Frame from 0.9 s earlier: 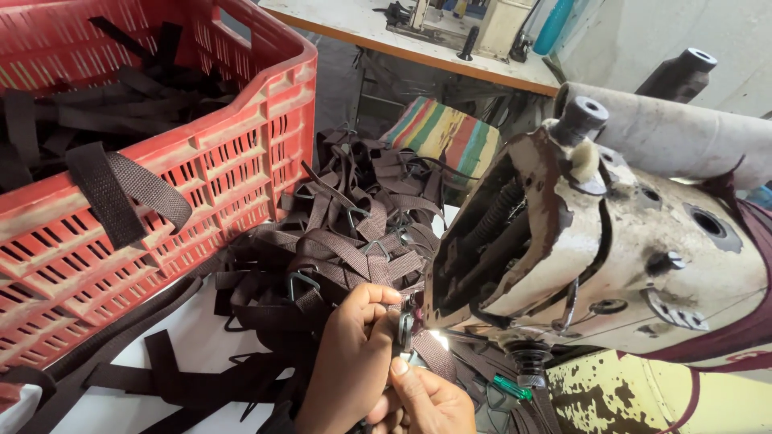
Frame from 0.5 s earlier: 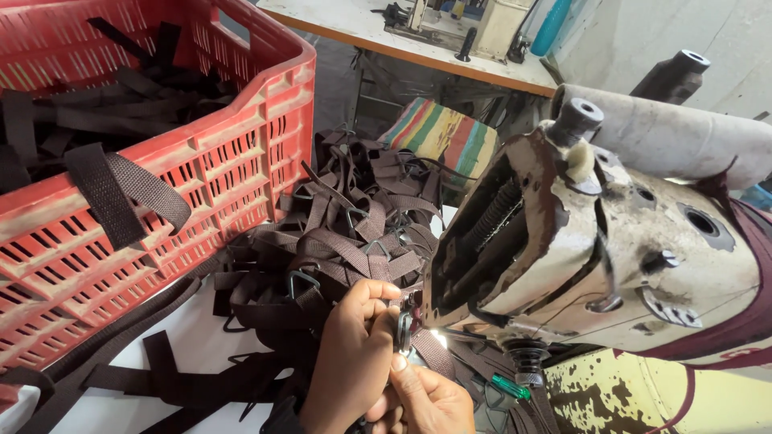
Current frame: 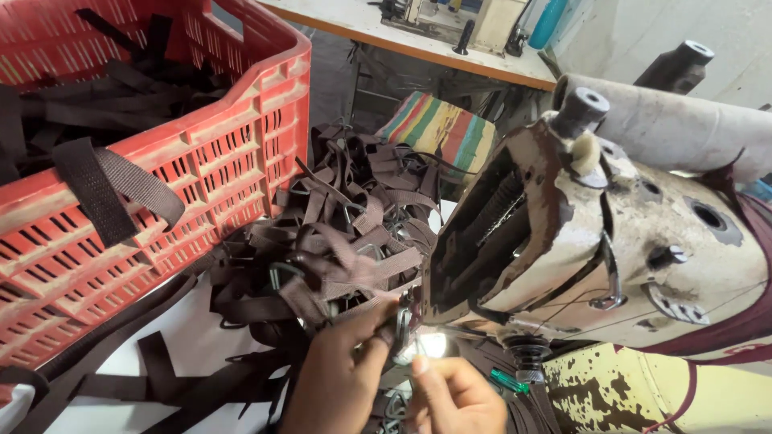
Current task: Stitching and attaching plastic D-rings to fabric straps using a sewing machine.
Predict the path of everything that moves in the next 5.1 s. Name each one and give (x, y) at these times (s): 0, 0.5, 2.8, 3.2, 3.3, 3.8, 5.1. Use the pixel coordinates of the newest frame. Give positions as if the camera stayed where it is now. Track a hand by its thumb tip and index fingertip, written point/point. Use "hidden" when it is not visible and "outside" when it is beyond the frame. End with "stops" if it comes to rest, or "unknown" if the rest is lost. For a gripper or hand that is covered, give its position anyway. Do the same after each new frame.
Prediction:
brown webbing strap with stitched D-ring: (356, 268) (357, 289) (407, 216) (350, 270) stops
dark thread snips: hidden (457, 339) hidden (469, 383) (479, 397) (481, 403) hidden
left hand: (386, 330)/(395, 305) (389, 342)/(390, 304) (380, 270)/(392, 237) (345, 354)/(346, 335) (343, 371)/(347, 349) outside outside/(403, 409)
right hand: (421, 362)/(414, 376) (433, 341)/(441, 345) unknown

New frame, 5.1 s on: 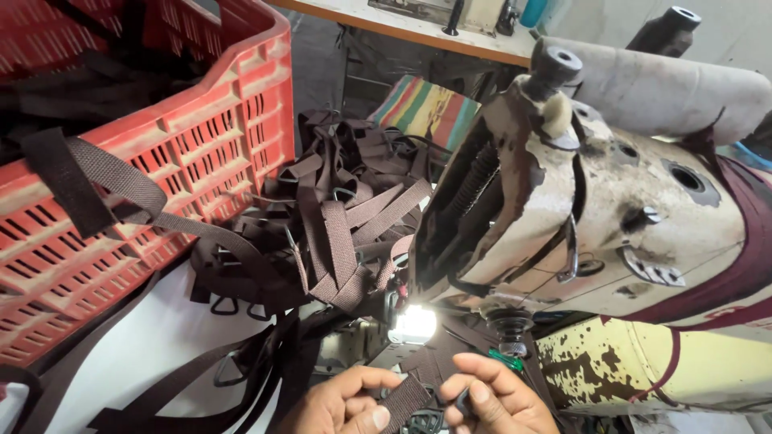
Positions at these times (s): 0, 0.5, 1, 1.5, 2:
short brown webbing strap: (403, 400) (422, 410) (399, 403) (416, 423) (395, 401)
dark plastic D-ring: (464, 401) (440, 388) (435, 392) (420, 398) (404, 405)
left hand: (379, 411)/(396, 384) (394, 422)/(416, 397) (378, 411)/(401, 385) (397, 413)/(396, 399) (374, 393)/(371, 358)
right hand: (471, 384)/(455, 364) (448, 371)/(436, 352) (454, 381)/(440, 368) (412, 426)/(405, 404) (436, 404)/(439, 390)

